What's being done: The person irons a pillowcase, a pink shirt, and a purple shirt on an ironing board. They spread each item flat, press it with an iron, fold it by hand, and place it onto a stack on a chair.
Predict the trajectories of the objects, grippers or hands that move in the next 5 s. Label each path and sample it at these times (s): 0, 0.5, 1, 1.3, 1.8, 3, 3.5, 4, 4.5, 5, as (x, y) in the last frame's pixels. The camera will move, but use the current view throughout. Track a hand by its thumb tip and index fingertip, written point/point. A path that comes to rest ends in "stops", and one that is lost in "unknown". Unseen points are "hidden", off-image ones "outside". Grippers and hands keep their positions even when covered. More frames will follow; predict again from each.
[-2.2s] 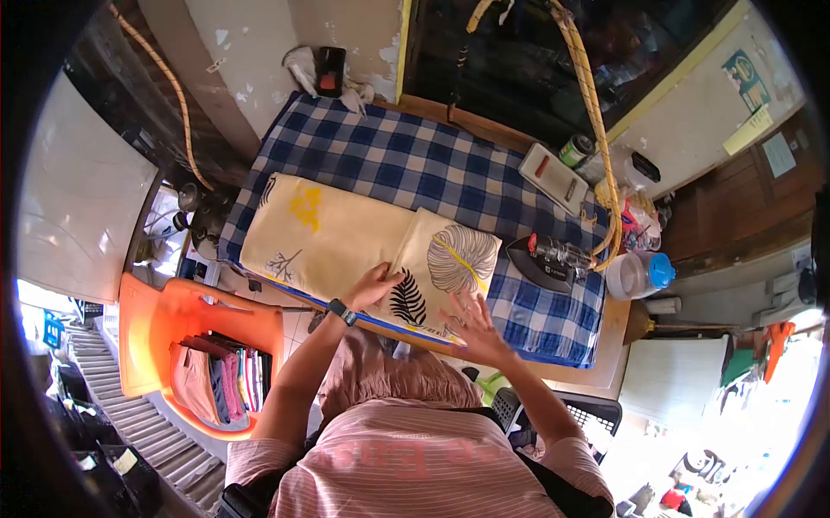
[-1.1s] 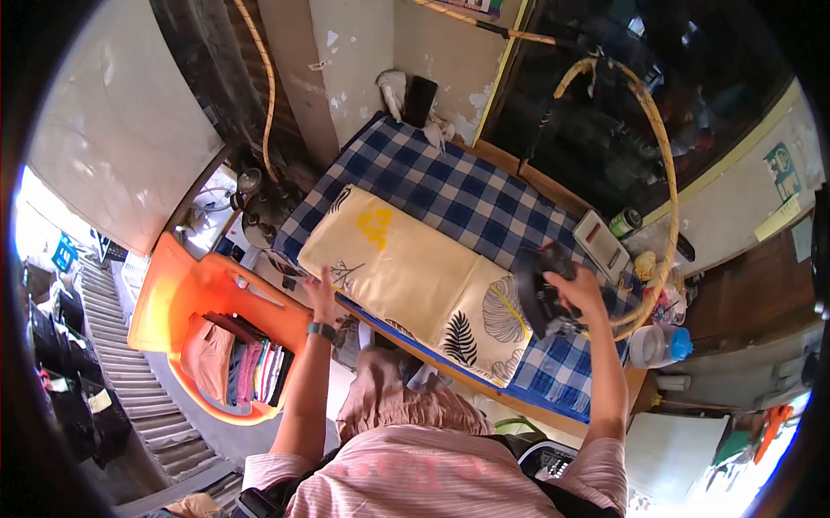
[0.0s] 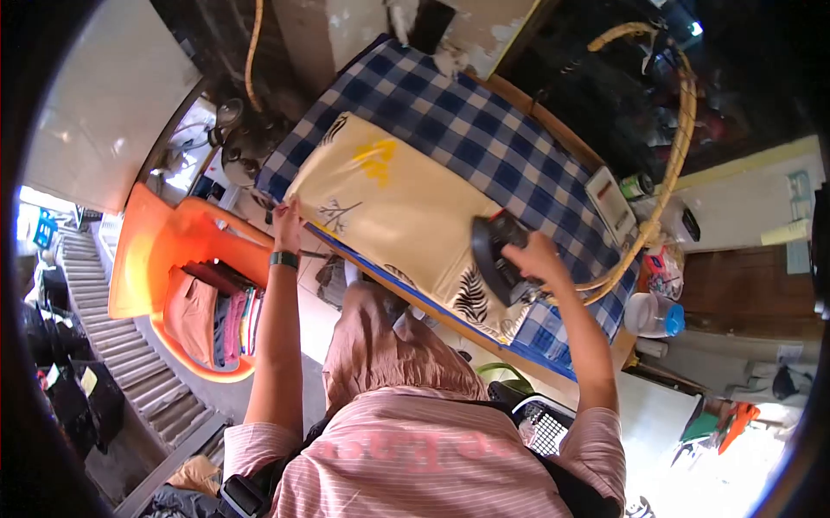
cream leaf-print pillowcase: (409, 227) (422, 230) (417, 224) (410, 216) (320, 187) (421, 241) (407, 234) (397, 187) (422, 237) (617, 243)
black steam iron: (502, 256) (536, 278) (586, 278) (586, 278) (586, 278) (580, 276) (511, 243) (381, 231) (513, 253) (574, 281)
left hand: (295, 193)/(290, 197) (291, 190)/(294, 192) (456, 263)/(453, 231) (466, 267)/(470, 240) (344, 221)/(358, 203) (346, 200)/(343, 206) (342, 192)/(341, 201) (318, 207)/(325, 211) (374, 209)/(375, 206) (496, 254)/(495, 220)
right hand: (506, 250)/(516, 254) (543, 272)/(555, 272) (534, 286)/(542, 290) (534, 242)/(534, 235) (370, 165)/(378, 141) (583, 269)/(590, 248) (516, 215)/(525, 228) (364, 222)/(393, 220) (511, 233)/(527, 245) (579, 254)/(586, 272)

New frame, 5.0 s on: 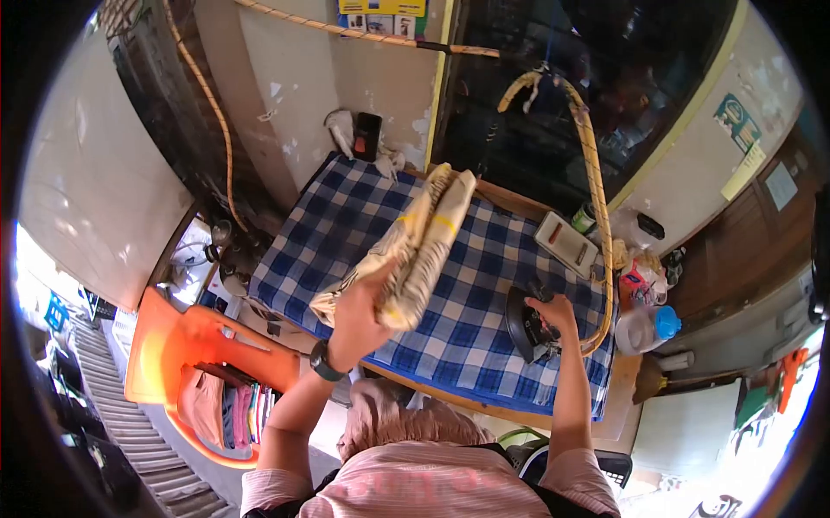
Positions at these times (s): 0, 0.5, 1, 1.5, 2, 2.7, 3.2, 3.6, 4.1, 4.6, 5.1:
cream leaf-print pillowcase: (409, 253) (389, 307) (339, 293) (339, 293) (339, 293) (339, 293) (383, 327) (385, 333) (296, 390) (130, 396) (179, 404)
black steam iron: (532, 322) (530, 321) (400, 297) (414, 353) (408, 310) (523, 298) (540, 304) stops
left hand: (403, 304)/(392, 278) (418, 338)/(413, 310) (326, 318)/(319, 311) (273, 343)/(270, 342) (324, 311)/(322, 311) (378, 352)/(388, 355) (398, 349)/(395, 357) (401, 348)/(401, 351) (312, 374)/(325, 371) (159, 427)/(152, 415) (192, 427)/(170, 424)
right hand: (528, 297)/(542, 311) (526, 296)/(539, 305) (378, 285)/(404, 272) (403, 365)/(414, 348) (390, 303)/(413, 284) (512, 267)/(528, 276) (458, 276)/(469, 272) (459, 292)/(462, 275) (401, 326)/(402, 321) (156, 360)/(161, 357) (220, 382)/(229, 375)

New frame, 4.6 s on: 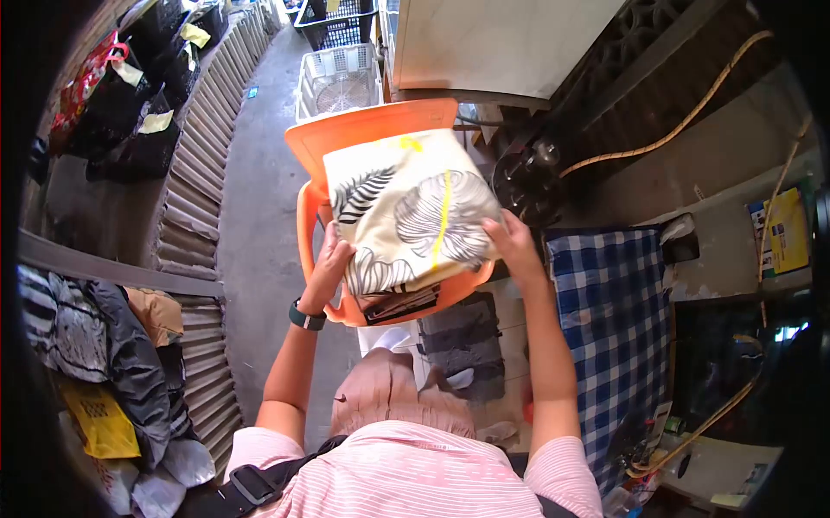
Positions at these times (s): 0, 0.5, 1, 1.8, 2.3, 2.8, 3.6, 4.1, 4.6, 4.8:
cream leaf-print pillowcase: (409, 211) (388, 239) (399, 245) (391, 246) stops
pink shirt: hidden hidden outside outside outside outside (654, 476) (609, 343) (619, 345) (617, 339)
left hand: (353, 248)/(351, 221) (359, 263)/(337, 233) (403, 243)/(380, 219) (500, 482)/(523, 471) (479, 475)/(489, 468) (482, 502)/(489, 496) (684, 437)/(687, 437) (614, 295)/(608, 297) (609, 324)/(605, 321) (604, 298)/(596, 302)
right hand: (486, 221)/(481, 217) (439, 261)/(445, 260) (451, 426)/(451, 427) outside outside outside outside (657, 436)/(666, 434) (647, 394)/(657, 396) (649, 374)/(650, 372)

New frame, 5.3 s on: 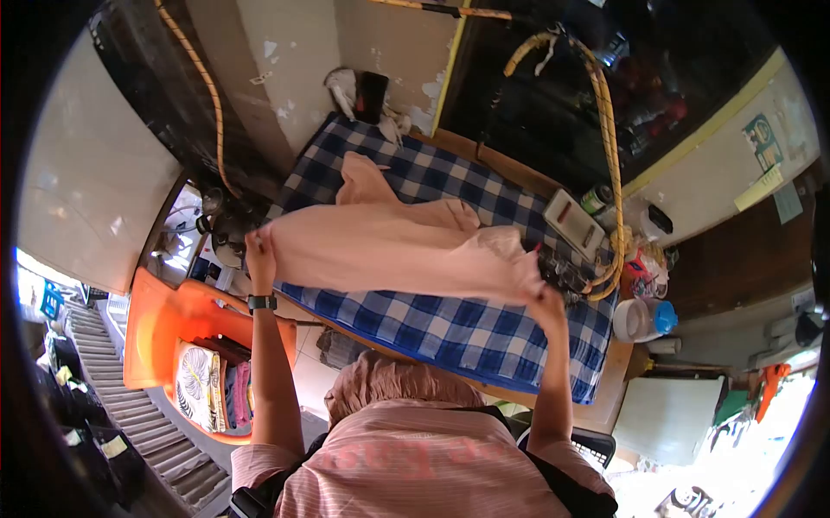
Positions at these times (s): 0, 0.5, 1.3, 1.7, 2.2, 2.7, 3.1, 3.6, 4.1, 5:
pink shirt: (396, 246) (406, 259) (400, 260) (398, 258) (430, 200) (462, 187) (459, 122) (411, 234) (408, 246) (412, 248)
left hand: (265, 231)/(262, 231) (289, 291)/(300, 299) (298, 283)/(303, 293) (268, 260)/(275, 267) (172, 103)/(188, 93) outside (224, 12)/(213, 1) (281, 262)/(275, 256) (291, 284)/(282, 282) (407, 347)/(416, 330)
right hand: (532, 284)/(535, 285) (541, 281)/(544, 263) (502, 300)/(502, 292) (513, 287)/(511, 278) (704, 263)/(705, 260) (689, 193)/(687, 195) (651, 251)/(659, 249) (510, 342)/(504, 338) (502, 362)/(497, 352) (556, 265)/(557, 256)

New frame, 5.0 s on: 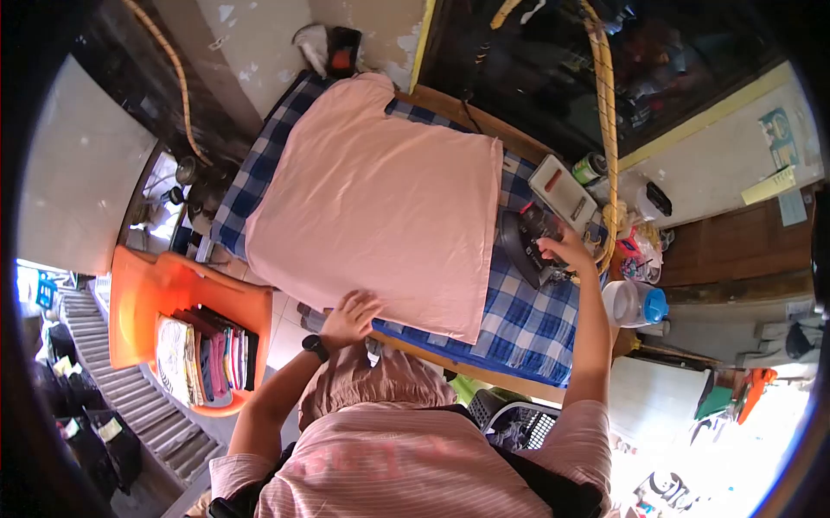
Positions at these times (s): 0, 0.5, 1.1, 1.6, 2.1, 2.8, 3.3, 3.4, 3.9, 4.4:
black steam iron: (532, 243) (427, 321) (366, 277) (258, 230) (474, 165) (298, 124) (267, 243) (294, 239) (523, 255) (532, 265)
pink shirt: (379, 214) (373, 222) (348, 205) (369, 191) (366, 191) (345, 196) (359, 188) (359, 188) (371, 212) (352, 211)
left hand: (371, 321)/(380, 303) (333, 309)/(338, 284) (250, 211)/(243, 214) (294, 141)/(290, 136) (305, 109)/(300, 113) (265, 186)/(257, 192) (201, 200)/(194, 195) (206, 209)/(195, 208) (253, 273)/(260, 270) (230, 278)/(239, 278)
right hand: (538, 239)/(540, 228) (439, 326)/(434, 292) (375, 275)/(387, 266) (252, 247)/(258, 224) (482, 164)/(485, 170) (295, 118)/(306, 114) (259, 250)/(268, 217) (285, 240)/(299, 213) (528, 244)/(540, 245) (471, 308)/(471, 298)

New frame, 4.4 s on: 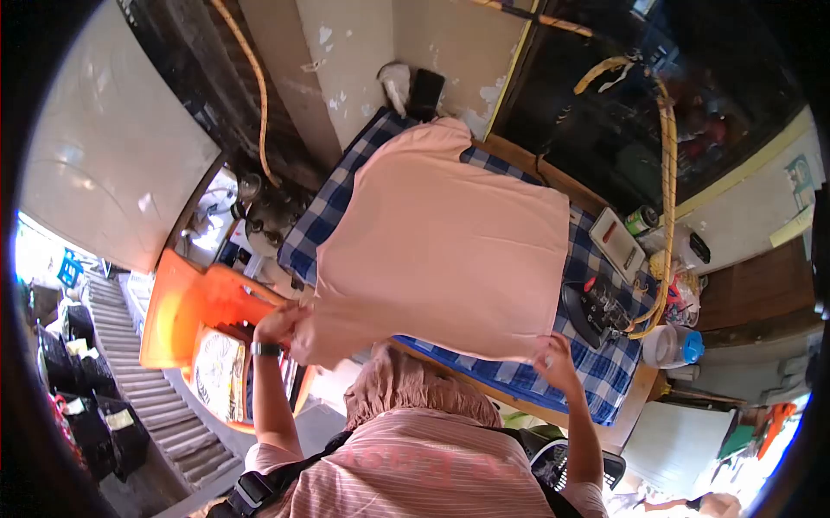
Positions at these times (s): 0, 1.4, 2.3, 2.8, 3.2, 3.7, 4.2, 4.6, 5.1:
black steam iron: (595, 311) (595, 311) (569, 307) (356, 254) (389, 234) (498, 335) (584, 325) stops
left hand: (311, 304)/(317, 305) (318, 257)/(315, 250) (348, 279)/(335, 264) (297, 269)/(297, 269) (301, 271)/(300, 271) (299, 265)/(300, 269) (356, 258)/(348, 233) (359, 225)/(360, 219) (358, 213)/(352, 209)
right hand: (540, 348)/(540, 339) (523, 355)/(533, 337) (566, 299)/(576, 287) (345, 246)/(362, 235) (374, 224)/(393, 217) (498, 332)/(512, 329) (524, 267)/(539, 256) (412, 218)/(421, 210) (399, 277)/(397, 260)

